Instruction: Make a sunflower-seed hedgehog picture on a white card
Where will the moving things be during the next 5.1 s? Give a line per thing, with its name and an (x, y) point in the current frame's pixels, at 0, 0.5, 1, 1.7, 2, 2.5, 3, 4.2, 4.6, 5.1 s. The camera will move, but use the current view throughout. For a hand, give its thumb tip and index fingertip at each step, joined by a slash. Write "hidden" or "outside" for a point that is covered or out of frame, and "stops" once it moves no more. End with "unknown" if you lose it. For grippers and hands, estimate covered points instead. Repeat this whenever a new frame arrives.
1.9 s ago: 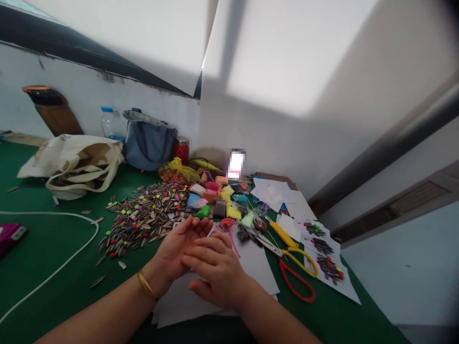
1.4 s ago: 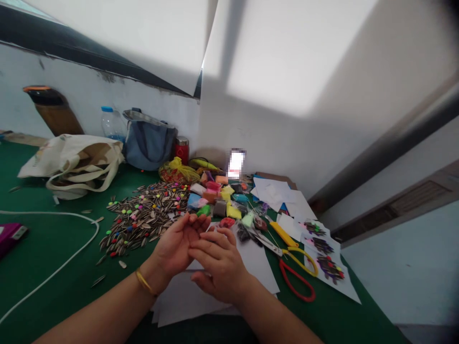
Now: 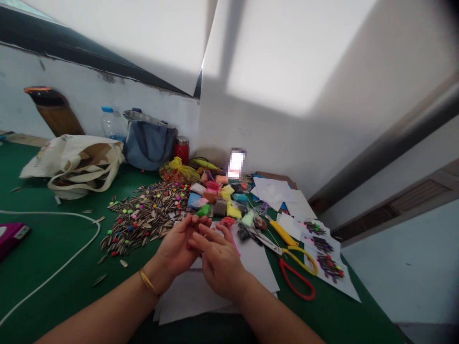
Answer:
left hand: (192, 216)/(194, 221) (192, 216)/(194, 221) (196, 219)/(197, 224) (197, 234)/(201, 234) (198, 240)/(201, 242) (198, 241)/(202, 243) (198, 241)/(201, 243) (214, 235)/(208, 244) (194, 214)/(219, 222) (175, 210)/(205, 209)
right hand: (206, 258)/(192, 238) (205, 256)/(190, 239) (196, 252)/(193, 251) (212, 239)/(209, 238) (209, 240)/(207, 240) (208, 238)/(206, 239) (206, 240)/(204, 240) (210, 243)/(206, 233) (203, 248)/(195, 240) (185, 277)/(183, 242)

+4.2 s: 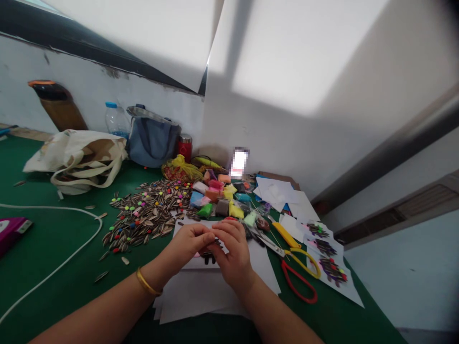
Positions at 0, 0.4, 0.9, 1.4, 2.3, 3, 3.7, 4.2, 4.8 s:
small plastic packet of red clay: (231, 218) (231, 218) (231, 218) (231, 218) (231, 218) (231, 218) (231, 218) (225, 224) (221, 231)
left hand: (218, 234)/(210, 244) (197, 212)/(223, 221) (178, 208)/(208, 208) (181, 209)/(210, 209) (205, 228)/(204, 227) (196, 246)/(199, 248) (194, 246)/(199, 247) (200, 232)/(202, 233) (213, 230)/(212, 228)
right hand: (213, 242)/(209, 232) (206, 247)/(198, 240) (187, 277)/(185, 241) (188, 272)/(193, 233) (217, 240)/(214, 240) (210, 246)/(209, 245) (209, 246)/(207, 247) (229, 228)/(226, 216) (220, 233)/(220, 220)

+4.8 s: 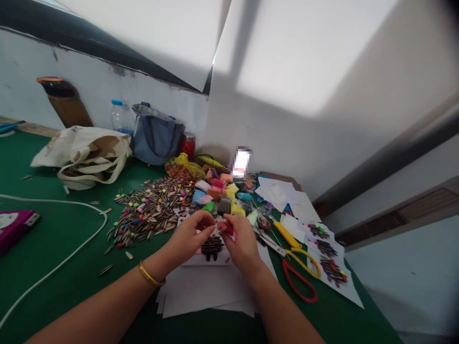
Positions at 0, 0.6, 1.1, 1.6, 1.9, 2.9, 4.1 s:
small plastic packet of red clay: (224, 227) (222, 229) (220, 231) (219, 228) (219, 232) (227, 233) (224, 241)
left hand: (216, 227)/(215, 225) (212, 226)/(217, 222) (214, 232)/(218, 227) (214, 228)/(212, 232) (216, 232)/(213, 234) (215, 232)/(222, 229) (217, 239)/(221, 241)
right hand: (222, 231)/(223, 218) (222, 233)/(219, 228) (221, 233)/(217, 232) (215, 239)/(218, 220) (218, 237)/(217, 227) (219, 236)/(218, 233) (215, 248)/(221, 252)

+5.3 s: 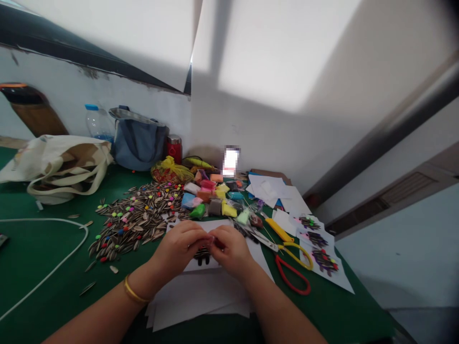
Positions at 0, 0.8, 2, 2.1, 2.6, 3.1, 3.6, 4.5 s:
small plastic packet of red clay: (217, 243) (215, 239) (213, 239) (212, 239) (223, 223) (216, 223) (213, 220) (214, 226)
left hand: (206, 239)/(209, 239) (206, 238)/(209, 238) (207, 236)/(208, 235) (205, 236)/(208, 234) (193, 220)/(194, 223) (205, 227)/(206, 221) (198, 226)/(205, 215) (201, 236)/(213, 226)
right hand: (209, 244)/(207, 242) (207, 242)/(205, 237) (207, 241)/(205, 239) (207, 241)/(204, 239) (220, 228)/(219, 219) (220, 226)/(217, 215) (219, 226)/(214, 217) (217, 229)/(212, 220)

